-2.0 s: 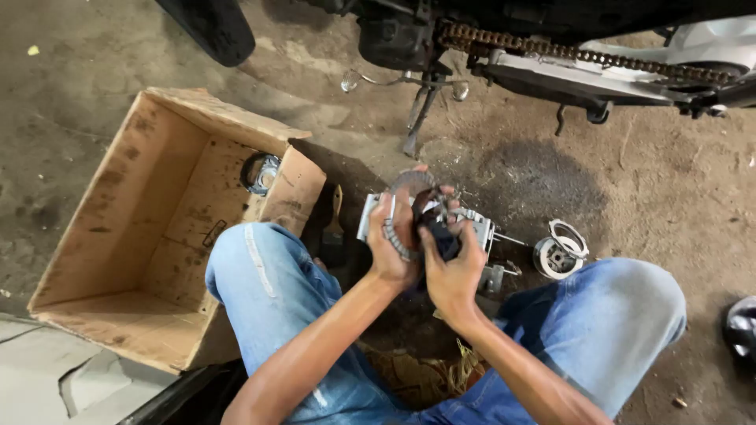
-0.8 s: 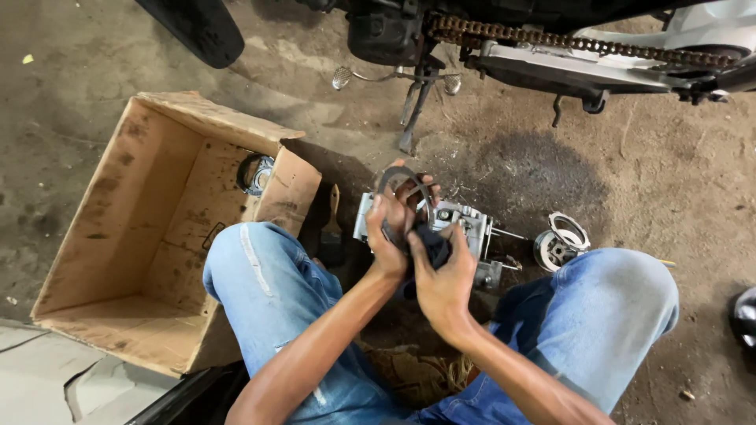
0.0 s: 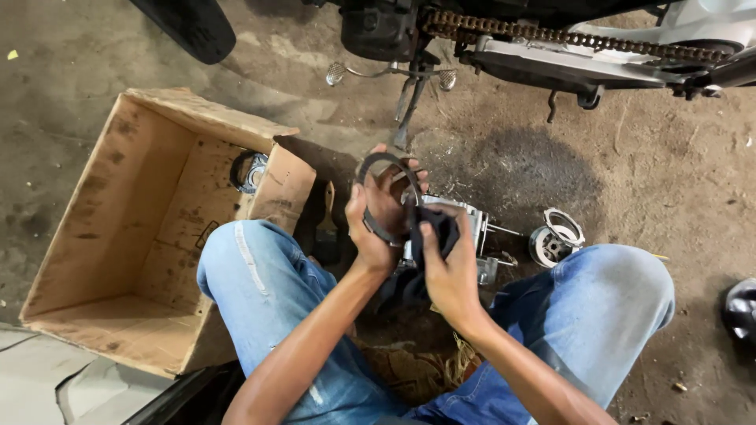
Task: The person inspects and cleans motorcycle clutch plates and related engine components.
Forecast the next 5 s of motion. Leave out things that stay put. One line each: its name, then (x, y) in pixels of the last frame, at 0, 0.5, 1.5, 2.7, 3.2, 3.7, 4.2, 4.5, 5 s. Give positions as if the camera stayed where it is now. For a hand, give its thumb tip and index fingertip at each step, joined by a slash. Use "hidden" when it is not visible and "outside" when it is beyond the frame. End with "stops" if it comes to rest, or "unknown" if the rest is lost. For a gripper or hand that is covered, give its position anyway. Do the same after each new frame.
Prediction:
grey clutch friction plate ring: (389, 198) (387, 198) (394, 201) (404, 208) stops
black cloth rag: (430, 242) (422, 255) (429, 257) (428, 253) (427, 262) (427, 264) (430, 250) (432, 249) (426, 246)
left hand: (353, 186)/(383, 146) (358, 188)/(377, 151) (368, 199)/(390, 154) (377, 201)/(408, 163) (363, 191)/(400, 156) (361, 189)/(399, 155) (368, 187)/(406, 158) stops
right hand: (423, 224)/(431, 213) (399, 249)/(414, 244) (407, 244)/(426, 252) (415, 244)/(431, 237) (408, 246)/(423, 241) (409, 251)/(423, 244) (413, 236)/(429, 232) (416, 236)/(431, 228) (413, 230)/(429, 219)

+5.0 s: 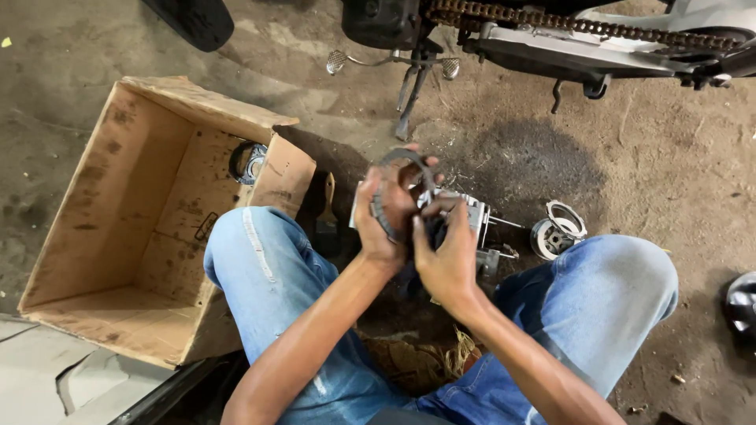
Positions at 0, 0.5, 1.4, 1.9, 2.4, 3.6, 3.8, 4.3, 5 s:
black cloth rag: (430, 236) (427, 251) (425, 251) (432, 245) (431, 242) (420, 241) stops
left hand: (372, 175)/(413, 148) (357, 160)/(409, 153) (366, 166)/(420, 167) (377, 168)/(434, 175) (376, 168)/(432, 177) (346, 160)/(411, 149) (365, 170)/(425, 158) (373, 169)/(441, 163) (360, 162)/(419, 157)
right hand: (416, 220)/(433, 209) (411, 240)/(426, 226) (407, 240)/(423, 225) (417, 232)/(432, 220) (416, 231)/(430, 219) (413, 235)/(436, 225) (416, 227)/(429, 226) (417, 233)/(418, 231) (411, 243)/(418, 235)

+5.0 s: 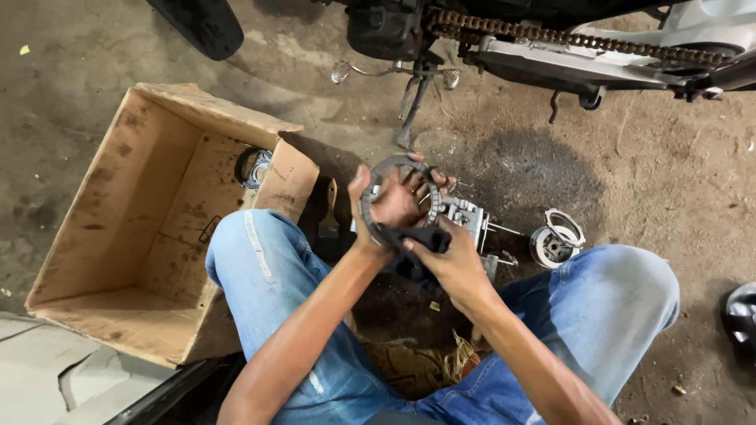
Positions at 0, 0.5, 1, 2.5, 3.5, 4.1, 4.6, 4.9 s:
grey clutch friction plate ring: (400, 201) (396, 199) (421, 187) (400, 185) (386, 178) (394, 186) (387, 185) (382, 184)
black cloth rag: (418, 247) (419, 247) (431, 247) (424, 238) (402, 239) (415, 230) (405, 233) (401, 233)
left hand: (359, 164)/(417, 160) (356, 166)/(411, 157) (382, 178)/(425, 143) (352, 173)/(408, 142) (335, 172)/(387, 138) (348, 176)/(393, 144) (340, 174)/(388, 145) (332, 175)/(377, 138)
right hand: (408, 244)/(415, 237) (413, 239)/(428, 218) (436, 217)/(428, 223) (425, 224)/(420, 211) (411, 248)/(404, 214) (416, 236)/(415, 197) (404, 255)/(402, 213) (405, 254)/(394, 218)

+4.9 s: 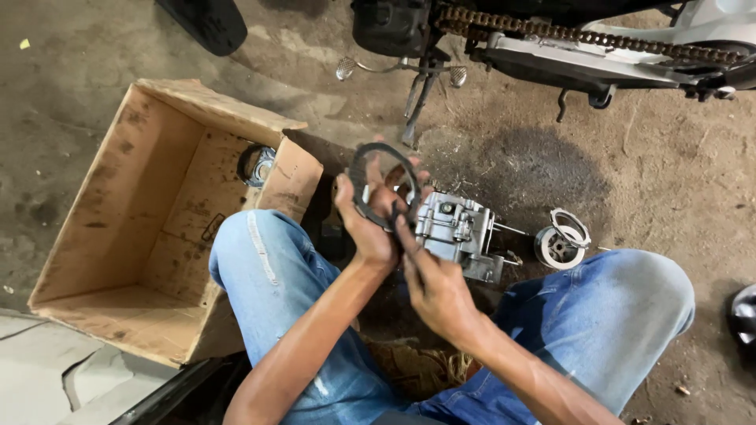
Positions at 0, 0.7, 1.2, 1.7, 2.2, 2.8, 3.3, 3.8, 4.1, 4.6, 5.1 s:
black cloth rag: (404, 236) (402, 232) (400, 235) (399, 237) (405, 232) (398, 232) (404, 234) (411, 227) (406, 227) (423, 233) (414, 232)
left hand: (335, 178)/(381, 140) (341, 173)/(386, 138) (337, 175)/(397, 141) (330, 172)/(387, 144) (338, 170)/(401, 144) (322, 169)/(387, 142) (335, 168)/(399, 148) (340, 166)/(404, 148) (337, 167)/(402, 145) (347, 169)/(408, 156) (336, 174)/(402, 146)
right hand: (409, 257)/(398, 221) (412, 258)/(400, 219) (409, 259)/(400, 219) (410, 264)/(400, 224) (417, 259)/(406, 220) (413, 260)/(400, 218) (416, 259)/(408, 213) (418, 252)/(415, 201) (418, 258)/(410, 207) (417, 246)/(443, 208) (417, 251)/(412, 216)

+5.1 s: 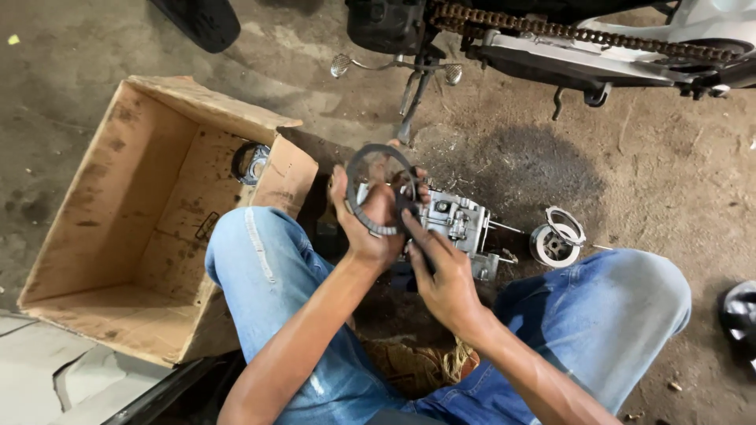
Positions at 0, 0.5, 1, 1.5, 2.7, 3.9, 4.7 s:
grey clutch friction plate ring: (383, 189) (384, 189) (386, 191) (402, 199) (377, 188) (388, 191) (404, 184)
left hand: (331, 170)/(397, 142) (335, 168)/(399, 145) (339, 169)/(402, 143) (360, 178)/(412, 153) (325, 165)/(388, 136) (340, 169)/(394, 140) (354, 168)/(394, 129)
right hand: (413, 248)/(408, 212) (410, 260)/(402, 223) (407, 263)/(400, 223) (410, 263)/(406, 225) (413, 255)/(403, 218) (405, 254)/(393, 221) (417, 236)/(421, 211)

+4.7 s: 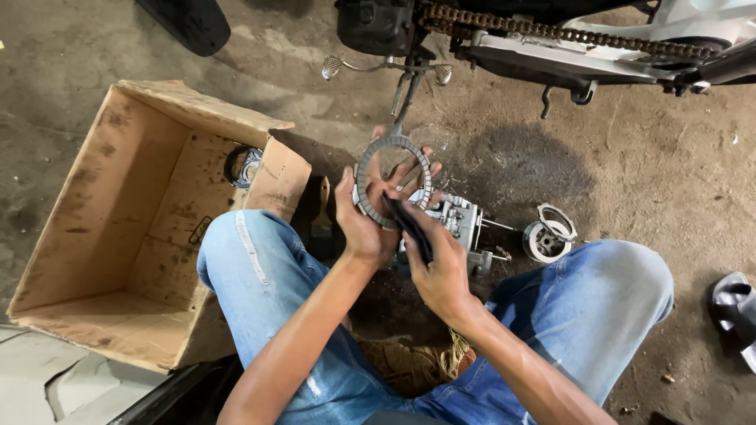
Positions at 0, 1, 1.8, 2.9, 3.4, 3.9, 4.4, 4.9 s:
grey clutch friction plate ring: (393, 182) (389, 186) (378, 186) (372, 184) (380, 188) (371, 189) (379, 190) (381, 190)
black cloth rag: (410, 228) (400, 222) (388, 224) (383, 230) (396, 234) (384, 224) stops
left hand: (343, 166)/(382, 127) (344, 167)/(387, 136) (328, 168)/(372, 139) (321, 163)/(374, 138) (329, 163)/(385, 141) (319, 169)/(371, 142) (333, 170)/(381, 142) (335, 168)/(385, 145)
right hand: (407, 233)/(410, 208) (404, 240)/(398, 207) (396, 254)/(383, 217) (395, 255)/(381, 219) (401, 244)/(394, 210) (394, 253)/(384, 224) stops

